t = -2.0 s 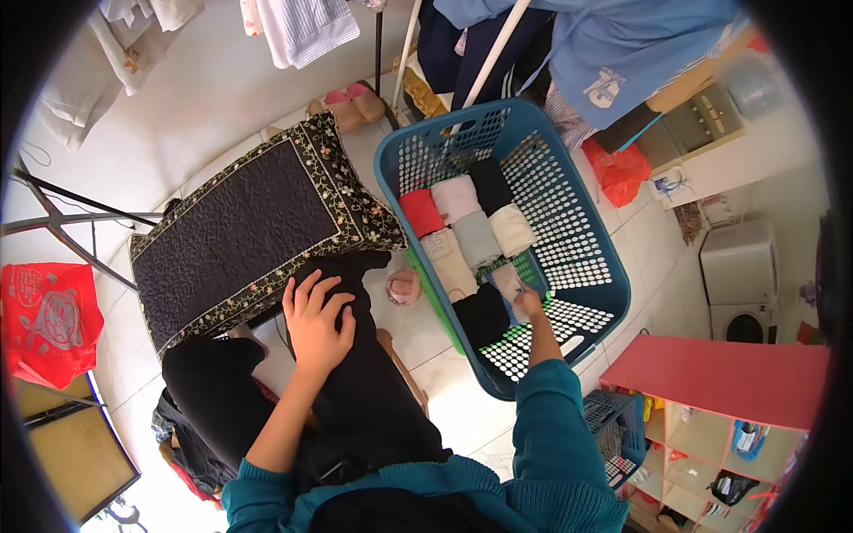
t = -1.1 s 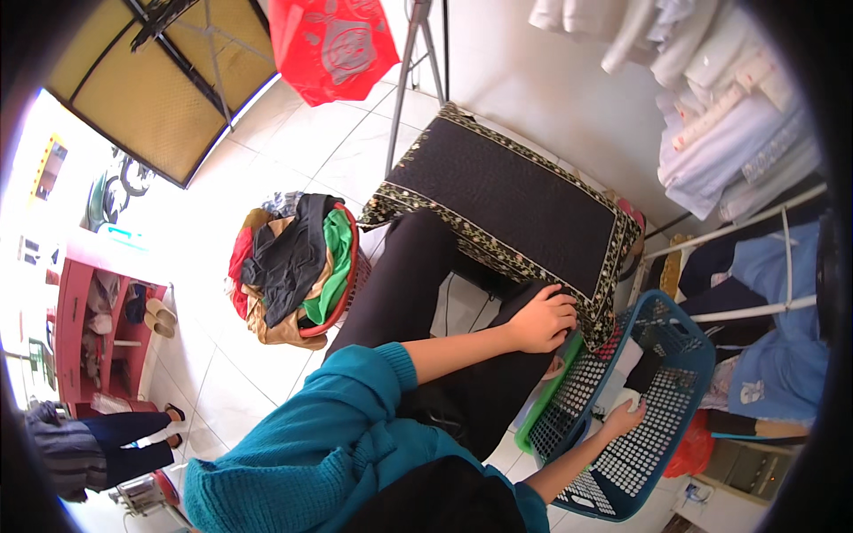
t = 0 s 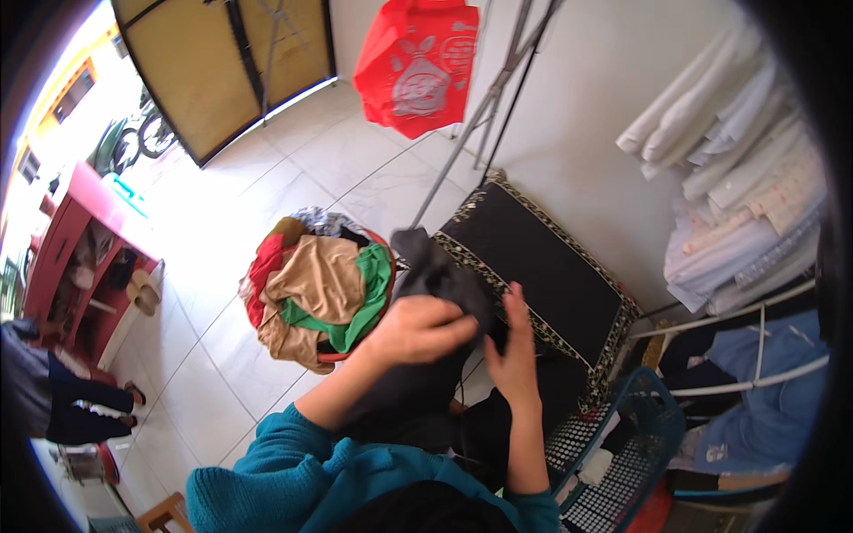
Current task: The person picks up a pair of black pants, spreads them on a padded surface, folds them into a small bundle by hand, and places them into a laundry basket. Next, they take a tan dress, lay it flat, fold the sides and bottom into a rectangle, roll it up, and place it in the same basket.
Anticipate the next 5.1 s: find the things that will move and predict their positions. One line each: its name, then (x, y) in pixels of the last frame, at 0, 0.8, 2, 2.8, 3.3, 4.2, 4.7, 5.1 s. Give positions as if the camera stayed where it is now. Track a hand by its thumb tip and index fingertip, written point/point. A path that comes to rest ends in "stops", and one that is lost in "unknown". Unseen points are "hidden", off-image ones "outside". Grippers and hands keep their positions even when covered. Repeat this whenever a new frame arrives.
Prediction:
black pants: (437, 290) (561, 290) (519, 330) (539, 332) (604, 290) (497, 339) (531, 315) (637, 201)
left hand: (454, 331)/(470, 323) (495, 223)/(538, 191) (418, 353)/(425, 344) (489, 278)/(513, 273) (581, 61)/(589, 38) (364, 354)/(366, 344) (429, 254)/(435, 254) (510, 79)/(522, 84)
right hand: (490, 330)/(504, 295) (627, 316)/(637, 292) (550, 393)/(560, 393) (549, 387)/(568, 375) (700, 376)/(721, 370) (545, 437)/(539, 425) (601, 410)/(609, 396) (718, 345)/(722, 336)

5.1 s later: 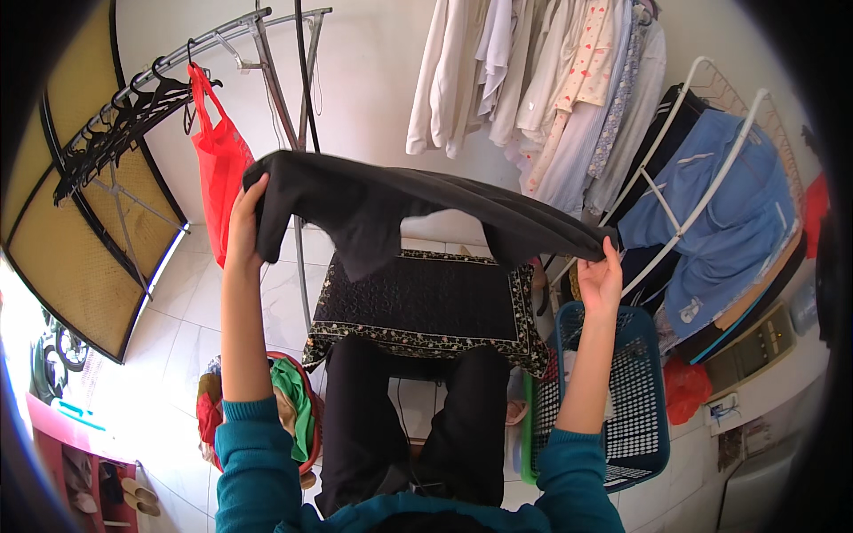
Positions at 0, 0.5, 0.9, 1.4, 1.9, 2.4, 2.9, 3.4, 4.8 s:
black pants: (420, 197) (424, 309) (409, 315) (402, 309) (409, 310) (417, 289) (427, 292) (435, 295) (427, 294)
left hand: (261, 183)/(275, 178) (327, 365)/(321, 351) (314, 384)/(311, 365) (303, 313)/(321, 325) (320, 303)/(334, 320) (330, 307)/(330, 321) (332, 314)/(327, 324) (321, 312)/(323, 321) (334, 316)/(325, 304)
right hand: (603, 243)/(603, 231) (547, 355)/(547, 354) (564, 352)/(564, 350) (436, 372)/(435, 356) (370, 392)/(357, 383) (431, 277)/(435, 269) (519, 320)/(522, 315) (528, 329)/(534, 329) (523, 331)/(533, 319)

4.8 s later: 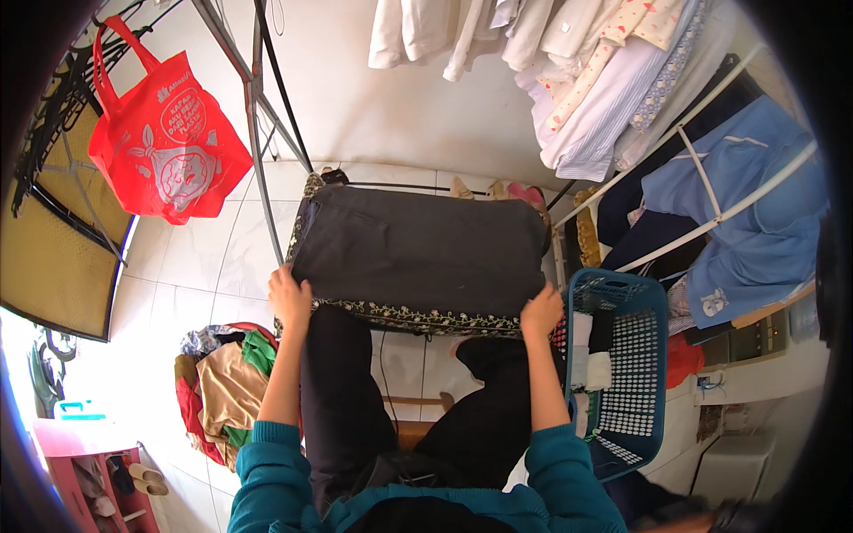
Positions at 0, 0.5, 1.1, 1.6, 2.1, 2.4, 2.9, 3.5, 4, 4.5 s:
left hand: (308, 280)/(298, 266) (351, 297)/(323, 256) (360, 275)/(348, 243) (325, 247)/(314, 233) (309, 244)/(306, 249) (293, 231)/(296, 234) (306, 233)/(303, 239) (317, 236)/(304, 230) (358, 266)/(333, 241) (296, 275)/(279, 271)
right hand: (532, 296)/(545, 284) (467, 293)/(488, 271) (400, 287)/(404, 258) (385, 272)/(388, 245) (379, 260)/(387, 259) (388, 249)/(396, 248) (390, 244)/(396, 246) (387, 250)/(396, 239) (497, 280)/(518, 261) (527, 289)/(546, 293)

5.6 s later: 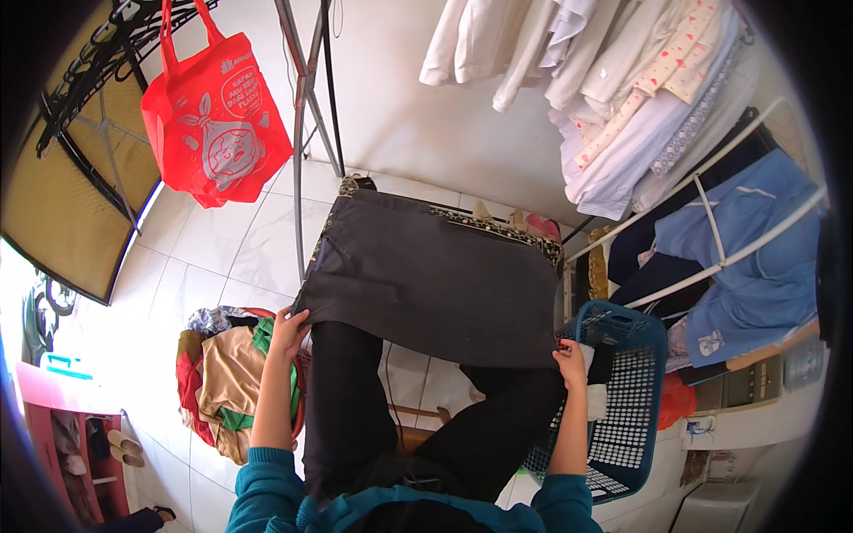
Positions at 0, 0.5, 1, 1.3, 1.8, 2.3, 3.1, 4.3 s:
black pants: (433, 280) (425, 278) (412, 275) (416, 290) (433, 305) (434, 308) (429, 303) (434, 298)
left hand: (306, 307)/(297, 301) (319, 208)/(335, 230) (330, 214)/(343, 238) (331, 212)/(340, 236) (342, 232)/(327, 239) (332, 231)/(323, 238) (319, 235)/(311, 235) (332, 263)/(322, 258)
right hand: (555, 353)/(563, 342) (478, 240)/(488, 236) (429, 195)/(434, 196) (398, 275)/(398, 273) (515, 279)/(503, 263) (534, 324)/(535, 308) (554, 281)/(563, 284) (402, 274)/(400, 280)

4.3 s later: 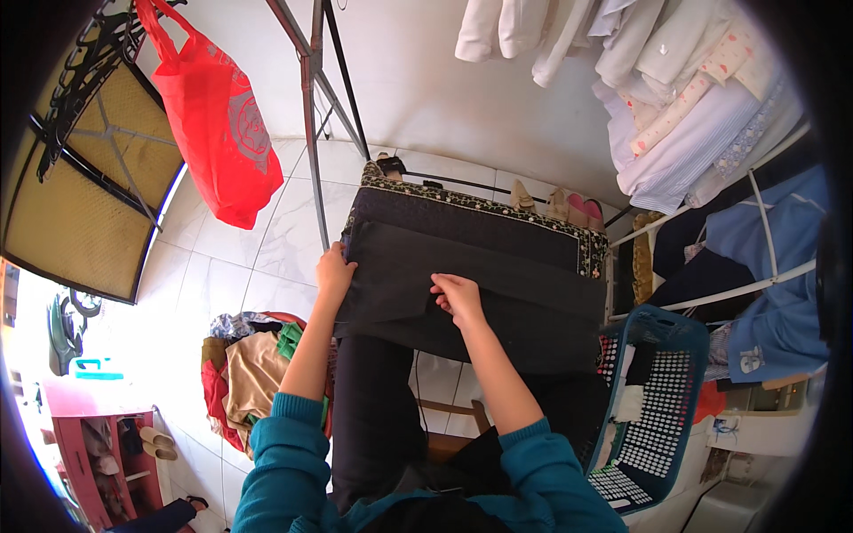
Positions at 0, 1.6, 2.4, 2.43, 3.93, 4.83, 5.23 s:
left hand: (355, 263)/(344, 258) (345, 236)/(343, 244) (347, 249)/(342, 254) (348, 248)/(342, 254) (417, 284)/(410, 249) (321, 301)/(298, 289) (324, 309)/(324, 308)
right hand: (434, 276)/(431, 282) (427, 279)/(429, 286) (422, 291)/(419, 299) (421, 293)/(419, 301) (547, 302)/(570, 285) (579, 328)/(602, 321) (574, 357)/(591, 352)

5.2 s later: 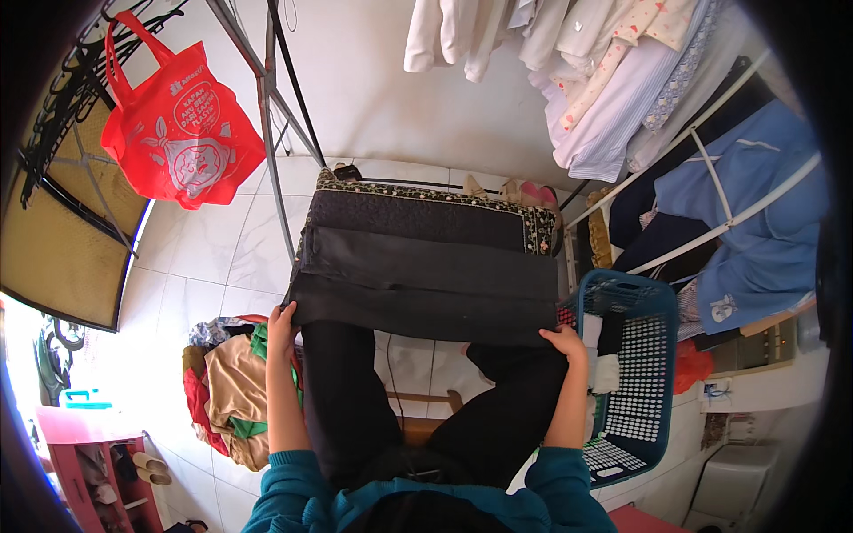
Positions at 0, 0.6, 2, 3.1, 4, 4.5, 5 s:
black pants: (424, 286) (427, 285) (432, 260) (424, 257) (433, 251) (428, 256) (430, 260)
left hand: (293, 302)/(294, 301) (294, 262)/(303, 278) (296, 265)/(288, 263) (295, 254)/(283, 250) (335, 261)/(314, 238) (332, 263)/(310, 238) (294, 271)/(300, 260)
right hand: (539, 332)/(558, 326) (544, 294)/(553, 307) (552, 285)/(557, 287) (550, 281)/(546, 280) (395, 299)/(396, 266) (520, 299)/(515, 274) (555, 301)/(545, 290)

